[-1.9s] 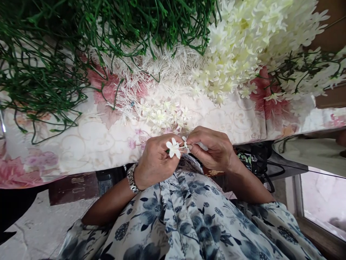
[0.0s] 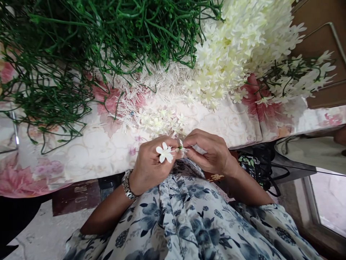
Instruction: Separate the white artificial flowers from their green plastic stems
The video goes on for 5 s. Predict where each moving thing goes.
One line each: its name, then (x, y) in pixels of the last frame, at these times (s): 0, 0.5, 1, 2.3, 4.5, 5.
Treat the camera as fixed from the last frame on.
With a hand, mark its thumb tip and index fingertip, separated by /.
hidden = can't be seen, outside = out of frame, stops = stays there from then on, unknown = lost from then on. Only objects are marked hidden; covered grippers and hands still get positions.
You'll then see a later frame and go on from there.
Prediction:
green plastic stem: hidden hidden hidden hidden (43, 142) (63, 134)
left hand: (174, 150)/(178, 151) (173, 153)/(180, 154) (177, 148)/(180, 151) (174, 150)/(179, 152) (28, 148)/(36, 144) (69, 133)/(77, 131)

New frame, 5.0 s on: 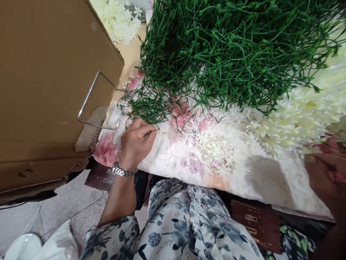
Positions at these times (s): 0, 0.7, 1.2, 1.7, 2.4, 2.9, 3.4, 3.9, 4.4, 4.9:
green plastic stem: (151, 130) (204, 161) (229, 187) (229, 161) (231, 170) (230, 169) (226, 171) (225, 169) (222, 167) (220, 168)
white artificial flower: hidden hidden hidden hidden (263, 167) (242, 170) (235, 170) (229, 168) (226, 166) (222, 166)
left hand: (155, 131)/(158, 131) (194, 160)/(196, 159) (229, 192)/(243, 187) (228, 161)/(233, 162) (232, 173)/(239, 171) (230, 171)/(234, 171) (226, 168)/(229, 173) (223, 168)/(223, 176) (221, 165)/(223, 173) (219, 164)/(219, 173)

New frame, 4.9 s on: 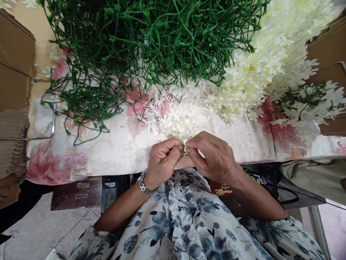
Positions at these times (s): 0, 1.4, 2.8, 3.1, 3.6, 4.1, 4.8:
green plastic stem: (184, 150) (193, 152) (189, 156) (186, 153) (184, 146) (186, 147) (189, 148)
white artificial flower: (185, 148) (196, 150) (174, 152) (167, 150) (162, 143) (166, 144) (174, 143)
white artificial flower: hidden hidden (215, 146) (215, 146) (215, 146) (215, 146) (219, 136)
left hand: (182, 146)/(184, 156) (191, 151)/(195, 159) (193, 156)/(195, 157) (194, 153)/(193, 152) (192, 151)/(192, 146) (193, 150)/(194, 149) (195, 151)/(194, 150)
right hand: (190, 150)/(187, 150) (202, 151)/(199, 153) (237, 147)/(233, 142) (230, 150)/(227, 143) (224, 140)/(218, 138) (231, 142)/(231, 133) (224, 139)/(221, 138)

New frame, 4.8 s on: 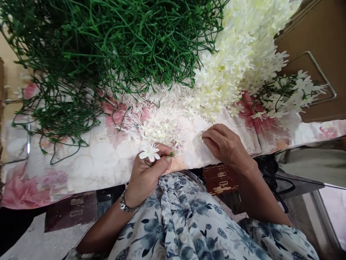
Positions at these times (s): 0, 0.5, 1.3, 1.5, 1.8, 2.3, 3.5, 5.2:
green plastic stem: (167, 155) (168, 158) (162, 164) (162, 163) (161, 159) (165, 158) (164, 153) (318, 98)
white artificial flower: (150, 152) (148, 158) (169, 161) (170, 159) (169, 156) (173, 155) (170, 151) hidden
white artificial flower: (201, 136) (184, 163) hidden hidden hidden hidden hidden hidden
left hand: (172, 157)/(172, 155) (168, 158)/(173, 155) (164, 162)/(172, 160) (165, 162)/(170, 164) (165, 159)/(168, 162) (164, 158)/(166, 166) (168, 156)/(166, 163) (191, 157)/(183, 136)
right hand: (206, 139)/(204, 138) (190, 163)/(185, 163) (181, 163)/(175, 160) (179, 162)/(173, 161) (177, 159)/(174, 160) (177, 157)/(175, 160) (180, 159)/(177, 157) (327, 101)/(318, 104)

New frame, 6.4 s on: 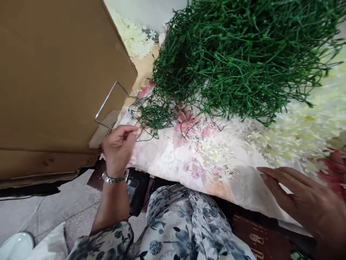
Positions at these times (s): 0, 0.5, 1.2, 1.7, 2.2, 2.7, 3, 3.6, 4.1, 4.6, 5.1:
green plastic stem: hidden (152, 132) (140, 133) (195, 162) (225, 196) (226, 199) (220, 182) (223, 184) stops
white artificial flower: hidden hidden hidden hidden hidden hidden (228, 173) (244, 186) (236, 183) (231, 180) (229, 180)
left hand: (137, 133)/(139, 130) (148, 134)/(153, 135) (138, 125)/(135, 128) (190, 166)/(192, 166) (220, 196)/(228, 200) (218, 194)/(232, 193) (216, 173)/(222, 176) (230, 177)/(230, 179) (228, 179)/(226, 178) (223, 176)/(224, 179) (221, 177)/(224, 182)
right hand: (262, 179)/(255, 167) (258, 178)/(255, 167) (229, 170)/(222, 162) (207, 172)/(201, 165) (228, 205)/(223, 201) (229, 203)/(227, 196) (240, 171)/(241, 171) (252, 190)/(248, 188) (245, 189)/(241, 188) (238, 186)/(234, 185) (236, 186)/(231, 185)

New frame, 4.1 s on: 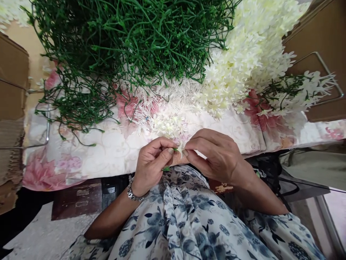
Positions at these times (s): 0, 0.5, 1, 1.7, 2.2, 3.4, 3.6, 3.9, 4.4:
green plastic stem: (171, 157) (174, 154) (175, 153) (174, 155) (175, 156) (175, 155) (175, 154) (174, 154) (173, 150)
left hand: (175, 149)/(175, 149) (174, 148)/(176, 150) (174, 149)/(177, 153) (174, 151)/(178, 155) (173, 152)/(178, 158) (175, 151)/(176, 154) (174, 151)/(176, 156) (174, 152)/(176, 157) (171, 145)/(173, 149)
right hand: (190, 152)/(187, 152) (187, 151)/(184, 151) (185, 151)/(184, 152) (185, 153)/(183, 154) (185, 154)/(183, 156) (185, 152)/(181, 154) (183, 151)/(181, 153) (184, 152)/(181, 154) (189, 152)/(184, 146)

